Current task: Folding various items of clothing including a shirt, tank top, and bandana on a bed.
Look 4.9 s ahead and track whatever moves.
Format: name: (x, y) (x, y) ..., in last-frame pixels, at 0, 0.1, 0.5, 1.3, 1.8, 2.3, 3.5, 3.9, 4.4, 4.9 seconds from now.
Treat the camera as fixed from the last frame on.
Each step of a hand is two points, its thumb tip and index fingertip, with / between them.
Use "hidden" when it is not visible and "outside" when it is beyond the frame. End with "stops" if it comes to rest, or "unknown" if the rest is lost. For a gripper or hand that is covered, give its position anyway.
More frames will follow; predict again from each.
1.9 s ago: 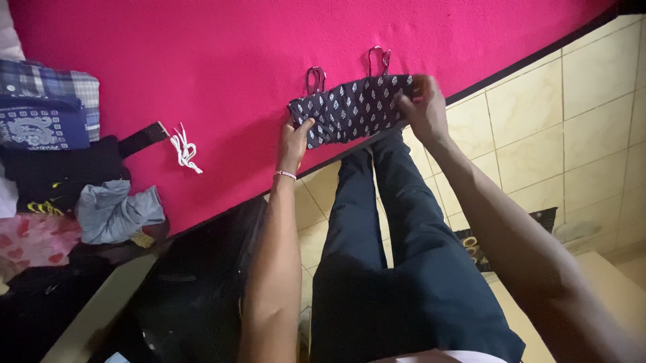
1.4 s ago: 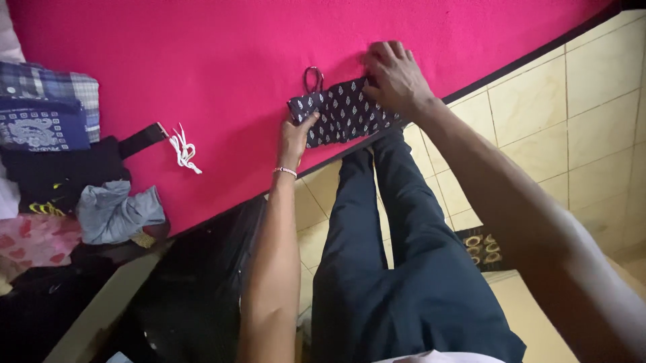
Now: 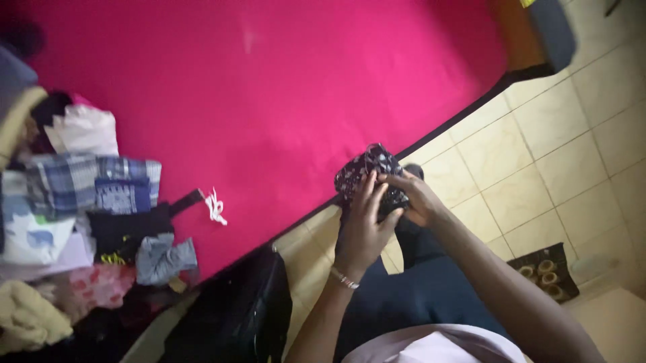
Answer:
black patterned tank top: (369, 179) (401, 184) (607, 176) outside outside hidden hidden outside outside outside
left hand: (398, 213)/(377, 181) (407, 212)/(391, 184) outside/(637, 171) outside outside unknown
right hand: (389, 176)/(381, 172) (416, 179)/(407, 173) outside/(632, 172) outside outside unknown

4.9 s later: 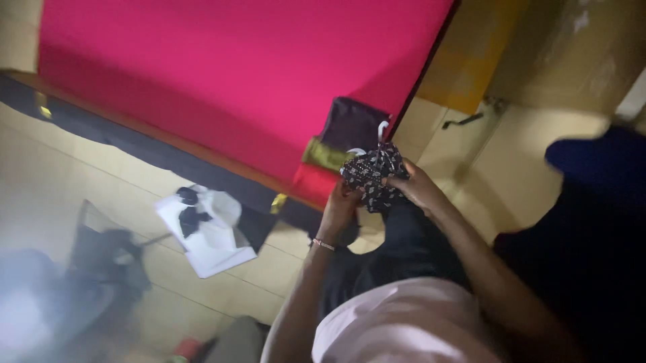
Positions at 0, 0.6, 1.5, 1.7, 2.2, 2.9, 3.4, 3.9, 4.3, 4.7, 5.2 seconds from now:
black patterned tank top: (374, 175) (388, 88) (381, 79) stops
left hand: (362, 187)/(358, 176) (390, 101)/(375, 100) (346, 212)/(341, 207) (310, 263)/(307, 254) outside/(164, 359) outside outside outside outside outside outside
right hand: (384, 180)/(388, 160) (400, 78)/(398, 64) (386, 145)/(385, 129) (337, 204)/(336, 191) (218, 309)/(214, 295) outside/(58, 347) outside outside outside outside outside

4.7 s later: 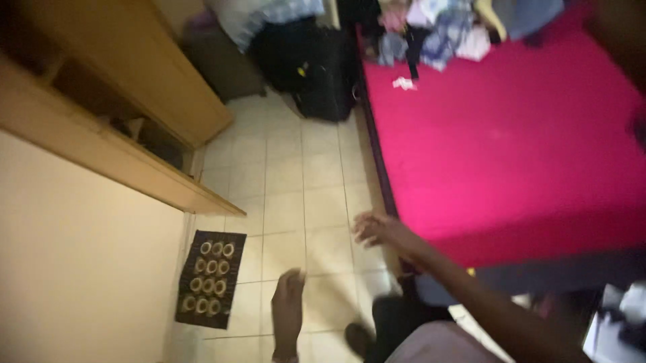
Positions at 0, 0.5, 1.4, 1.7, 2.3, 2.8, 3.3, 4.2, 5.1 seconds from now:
blue paisley bandana: (434, 52) (434, 52) (434, 52) (434, 52) (437, 51) (424, 5) outside (366, 50) (388, 76)
left hand: (306, 275)/(303, 273) (314, 140)/(320, 149) (319, 12)/(321, 19) (350, 4)/(350, 11) outside outside/(405, 2) outside (374, 42)/(383, 47) (421, 44)/(424, 52)
right hand: (371, 222)/(361, 221) (373, 130)/(370, 134) outside/(350, 1) outside/(372, 0) (437, 59)/(443, 61) (429, 9)/(429, 13) outside (379, 54)/(384, 58) (385, 107)/(388, 112)

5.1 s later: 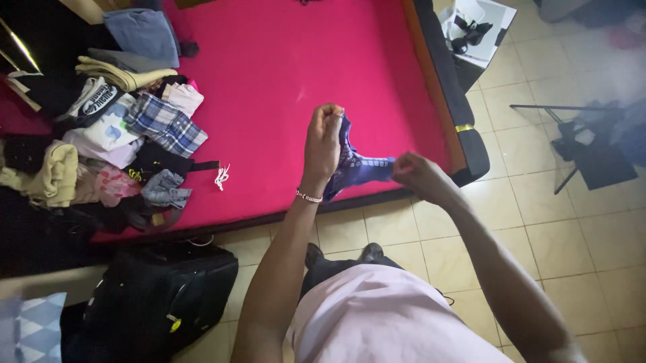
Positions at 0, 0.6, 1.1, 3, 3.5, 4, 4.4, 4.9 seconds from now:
blue paisley bandana: (353, 164) (309, 157) (282, 142) (337, 129) (344, 135) stops
left hand: (339, 113)/(341, 113) (240, 106)/(247, 102) (191, 96)/(196, 95) (264, 106)/(266, 111) (286, 154)/(285, 155) (288, 160)/(286, 159) (286, 167)/(283, 166) (252, 192)/(263, 186)
right hand: (394, 173)/(400, 170) (354, 141)/(354, 136) (391, 119)/(390, 116) unknown

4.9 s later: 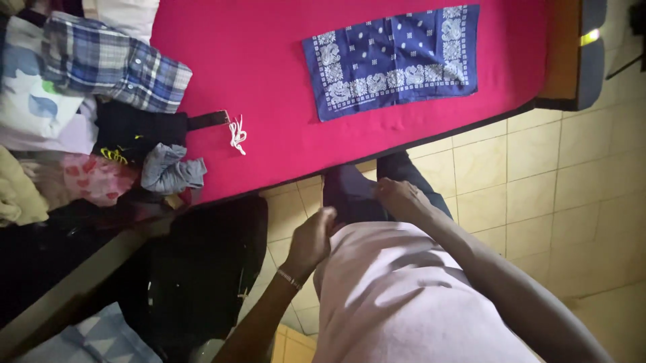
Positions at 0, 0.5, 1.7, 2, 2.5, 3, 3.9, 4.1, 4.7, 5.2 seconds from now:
blue paisley bandana: (392, 61) (392, 61) (392, 61) (392, 61) (396, 60) (387, 71) (388, 67) (391, 64) (396, 59) (412, 109)
blue smartphone: hidden hidden (534, 42) (520, 38) (521, 45) stops
left hand: (331, 230)/(342, 218) (323, 238)/(327, 230) (492, 93)/(476, 87) (441, 99)/(432, 99) (389, 100)/(384, 101) (317, 109)/(310, 113) (325, 111)/(318, 112) (350, 116)/(343, 104) (333, 100)/(334, 90) (321, 114)/(316, 112)
right hand: (379, 194)/(381, 191) (368, 196)/(367, 193) (553, 37)/(546, 32) (541, 31)/(535, 31) (494, 75)/(495, 70) (479, 84)/(484, 88) (481, 81)/(490, 76) (470, 90)/(474, 71) (486, 70)/(486, 70) (533, 57)/(535, 58)

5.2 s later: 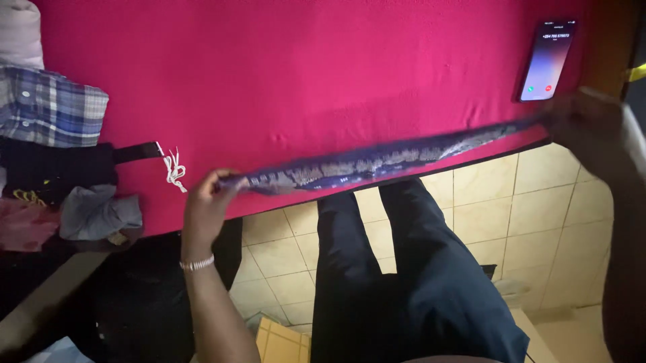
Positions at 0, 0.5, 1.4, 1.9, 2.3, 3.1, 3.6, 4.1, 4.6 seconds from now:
blue paisley bandana: (373, 163) (354, 99) (352, 94) (389, 88) (411, 75) (412, 65) (417, 62) (426, 59) outside
blue smartphone: (547, 61) (547, 61) (547, 61) (547, 61) (547, 61) (552, 57) (528, 58) stops
left hand: (244, 182)/(241, 174) (234, 94)/(233, 92) (239, 90)/(237, 96) (338, 42)/(329, 45) outside/(428, 6) (520, 59)/(516, 49) (435, 0)/outside outside (341, 53)/(357, 28)

